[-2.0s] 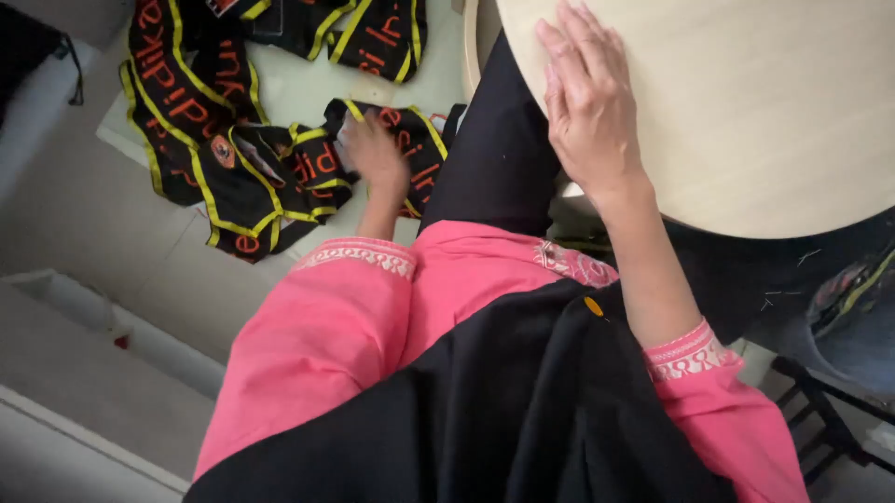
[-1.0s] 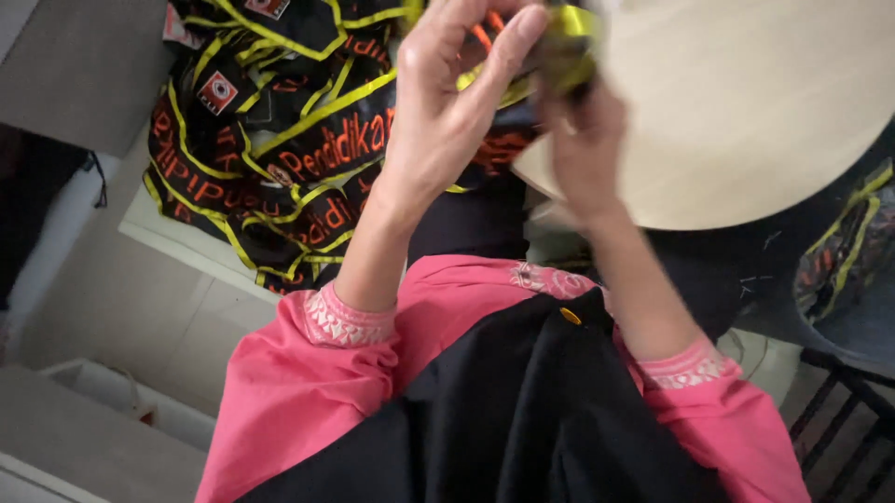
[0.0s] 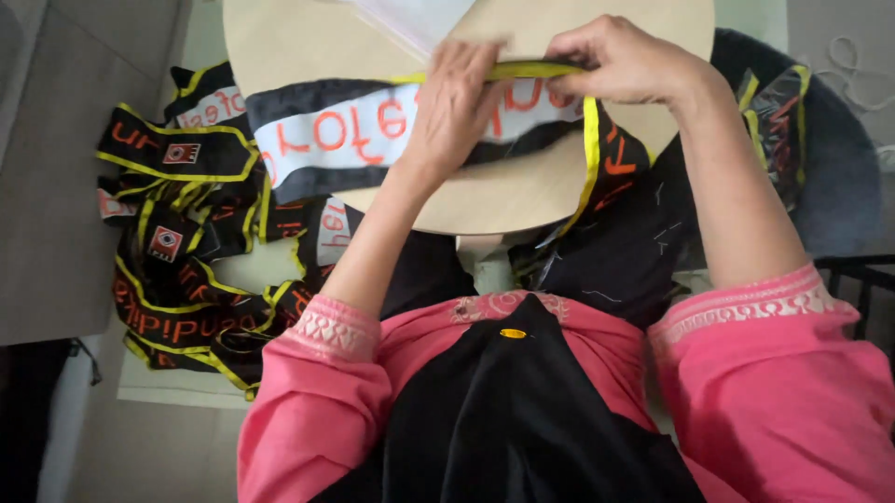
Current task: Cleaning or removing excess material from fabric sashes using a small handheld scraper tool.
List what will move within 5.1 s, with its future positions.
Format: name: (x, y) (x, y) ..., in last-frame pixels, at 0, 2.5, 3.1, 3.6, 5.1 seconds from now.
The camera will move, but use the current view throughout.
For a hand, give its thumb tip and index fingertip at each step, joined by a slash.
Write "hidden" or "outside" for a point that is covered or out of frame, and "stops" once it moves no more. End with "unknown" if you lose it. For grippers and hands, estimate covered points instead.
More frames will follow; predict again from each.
black sash with yellow trim, orange lettering and white backing: (468, 119) (423, 127) (452, 122) (447, 124) (435, 121)
small black thread snips: hidden hidden (667, 74) (656, 65) (638, 87)
left hand: (508, 79)/(499, 39) (513, 106)/(503, 101) (570, 112)/(564, 101) (604, 78)/(604, 75) (518, 113)/(508, 119)
right hand: (558, 96)/(560, 91) (592, 32)/(582, 44) (682, 50)/(664, 34) (661, 63)/(656, 44) (625, 85)/(625, 56)

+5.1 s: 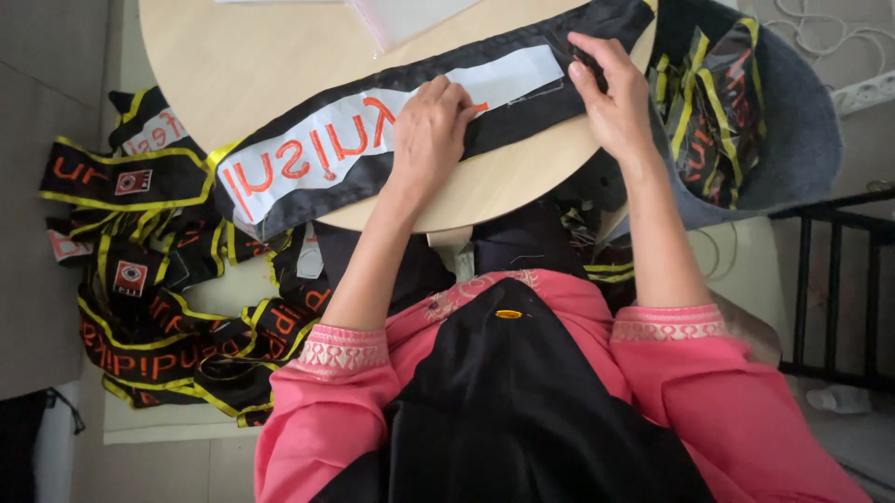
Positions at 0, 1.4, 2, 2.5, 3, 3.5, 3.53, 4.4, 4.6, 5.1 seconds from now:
black sash with yellow trim, orange lettering and white backing: (385, 126) (377, 127) (402, 141) (410, 142) (401, 147) (402, 146) (402, 144) (397, 152) stops
small black thread snips: (587, 67) (463, 116) (544, 51) (552, 45) (459, 111) (473, 103) (473, 103) (445, 161) (442, 163) (437, 160)
left hand: (469, 108)/(460, 115) (403, 92)/(410, 102) (377, 116)/(384, 112) (411, 109)/(409, 118) (367, 79)/(375, 85) (421, 169)/(417, 159) (425, 176)/(419, 160) (409, 156)/(404, 163) stops
right hand: (573, 67)/(570, 36) (472, 127)/(460, 95) (543, 63)/(538, 36) (552, 56)/(550, 28) (460, 127)/(447, 96) (472, 116)/(463, 86) (473, 116)/(463, 86) (450, 174)/(433, 153) (442, 178)/(424, 156) (439, 176)/(418, 150)

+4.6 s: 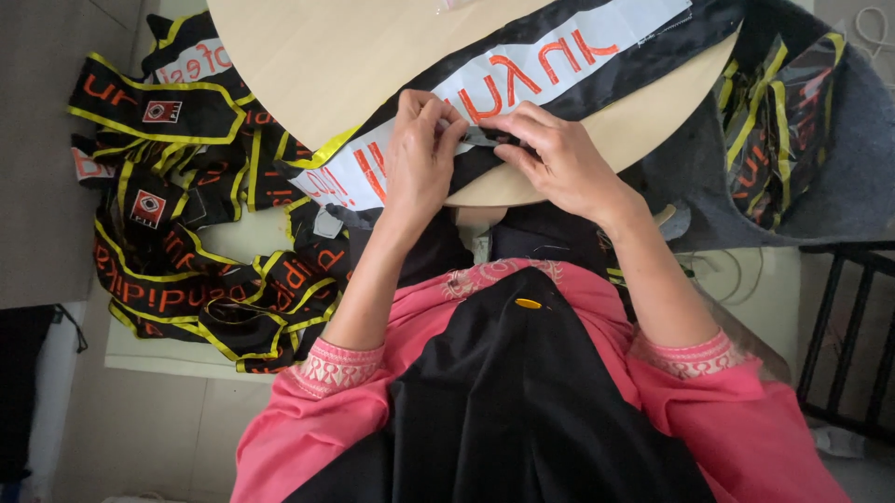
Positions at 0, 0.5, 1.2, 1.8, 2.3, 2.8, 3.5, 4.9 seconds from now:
black sash with yellow trim, orange lettering and white backing: (453, 115) (450, 116) (448, 120) (444, 122) (439, 125) (441, 124) (441, 123) (430, 128)
small black thread snips: (496, 136) (492, 131) (504, 135) (476, 147) (484, 141) (483, 144) (472, 146) (469, 131)
left hand: (458, 121)/(456, 130) (463, 119)/(458, 128) (452, 144)/(443, 147) (436, 137)/(430, 139) (433, 144)/(428, 146) (436, 146)/(428, 147) (432, 140)/(425, 144) (402, 126)/(401, 140)
right hand: (494, 151)/(479, 125) (491, 149)/(475, 118) (507, 149)/(495, 123) (481, 159)/(468, 138) (492, 158)/(474, 132) (491, 157)/(475, 135) (475, 158)/(460, 139) (474, 144)/(457, 119)

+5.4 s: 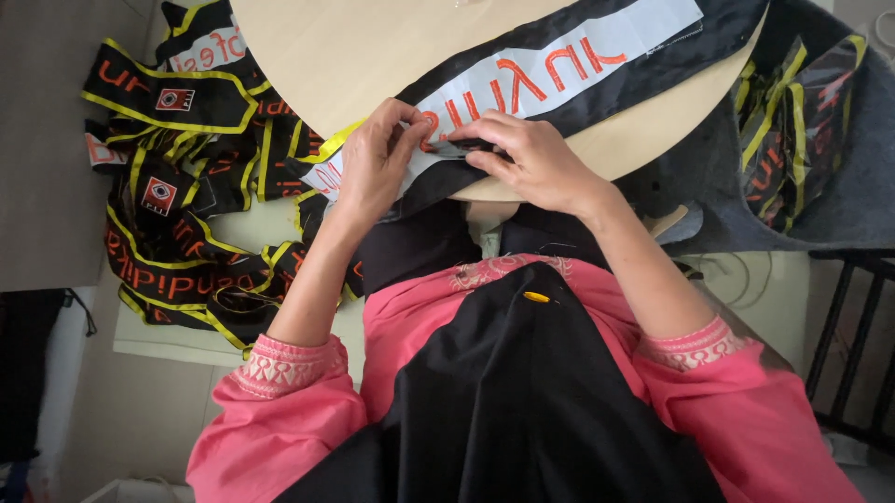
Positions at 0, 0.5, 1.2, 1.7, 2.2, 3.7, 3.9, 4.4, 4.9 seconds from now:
black sash with yellow trim, orange lettering and white backing: (450, 117) (449, 132) (454, 125) (469, 125) (500, 147) (509, 149) stops
small black thread snips: (464, 147) (502, 111) (515, 102) (541, 98) (553, 176) (572, 179) (573, 179) (596, 186) (576, 195)
left hand: (424, 123)/(423, 125) (468, 234)/(475, 216) (467, 143)/(462, 153) (477, 139)/(440, 114) (517, 126)/(512, 140) (533, 170)/(518, 154) (535, 181)/(518, 162) (536, 163)/(523, 147) (529, 153)/(508, 136)
right hand: (465, 160)/(451, 141) (497, 122)/(485, 97) (514, 118)/(500, 88) (530, 121)/(521, 88) (559, 195)/(572, 152) (574, 199)/(593, 160) (575, 200)/(588, 162) (596, 202)/(611, 164) (580, 214)/(584, 171)

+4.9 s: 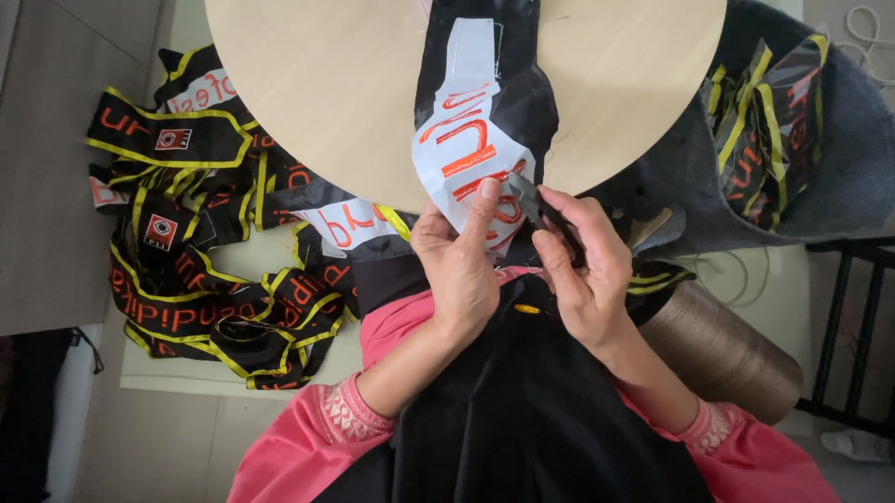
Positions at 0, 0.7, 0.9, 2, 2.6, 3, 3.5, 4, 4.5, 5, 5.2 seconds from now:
black sash with yellow trim, orange lettering and white backing: (475, 165) (482, 168) (483, 169) (482, 168) (477, 168) (478, 168) (481, 168) (484, 174) stops
small black thread snips: (540, 210) (540, 210) (541, 209) (546, 209) (538, 211) (539, 210) (543, 218) (564, 205) (564, 205) (561, 211) (556, 212)
left hand: (493, 173)/(474, 158) (502, 182)/(482, 167) (506, 184)/(483, 167) (499, 181)/(478, 163) (494, 182)/(472, 161) (497, 189)/(471, 166) (492, 186)/(477, 171) (495, 168)/(482, 157) (532, 188)/(501, 162) (533, 199)/(499, 165) (531, 200)/(497, 163)
right hand: (545, 227)/(545, 187) (542, 226)/(545, 186) (546, 224)/(546, 186) (544, 222)/(545, 184) (543, 228)/(542, 187) (543, 226)/(544, 186) (545, 230)/(550, 197) (570, 216)/(569, 183) (570, 217)/(568, 182) (570, 227)/(563, 193) (566, 226)/(558, 194)

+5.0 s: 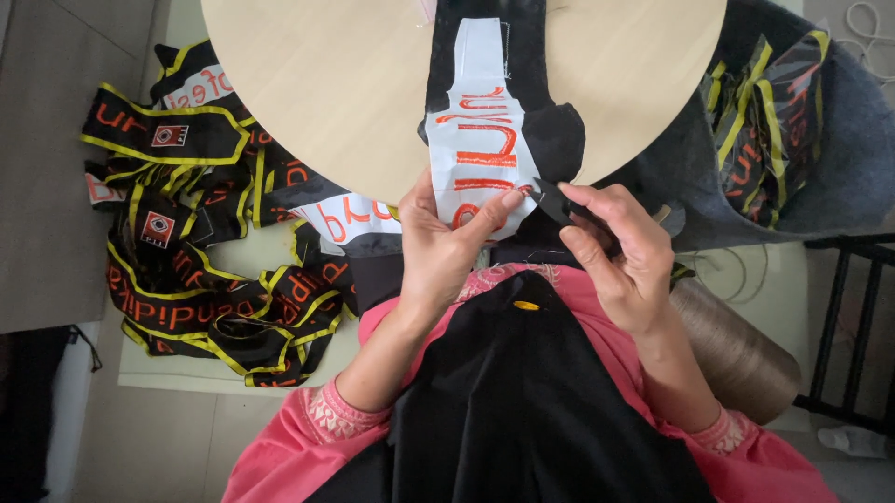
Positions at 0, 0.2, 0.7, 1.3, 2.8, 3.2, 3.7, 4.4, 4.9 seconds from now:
black sash with yellow trim, orange lettering and white backing: (485, 175) (485, 176) (487, 176) (487, 178) (493, 177) (496, 179) (497, 177) (502, 182) (504, 182)
small black thread snips: (559, 207) (555, 208) (556, 208) (556, 209) (556, 216) (562, 219) (599, 197) (565, 194) (572, 195)
left hand: (531, 194)/(498, 160) (529, 196)/(495, 158) (528, 195)/(494, 154) (532, 199)/(495, 157) (531, 203)/(500, 157) (530, 203)/(506, 156) (521, 202)/(507, 154) (526, 217)/(522, 164) (528, 216)/(525, 163)
right hand: (569, 223)/(562, 188) (565, 222)/(556, 189) (565, 224)/(560, 188) (563, 226)/(562, 189) (570, 227)/(559, 200) (568, 232)/(559, 205) (594, 214)/(598, 180) (569, 218)/(571, 183) (576, 214)/(573, 178)

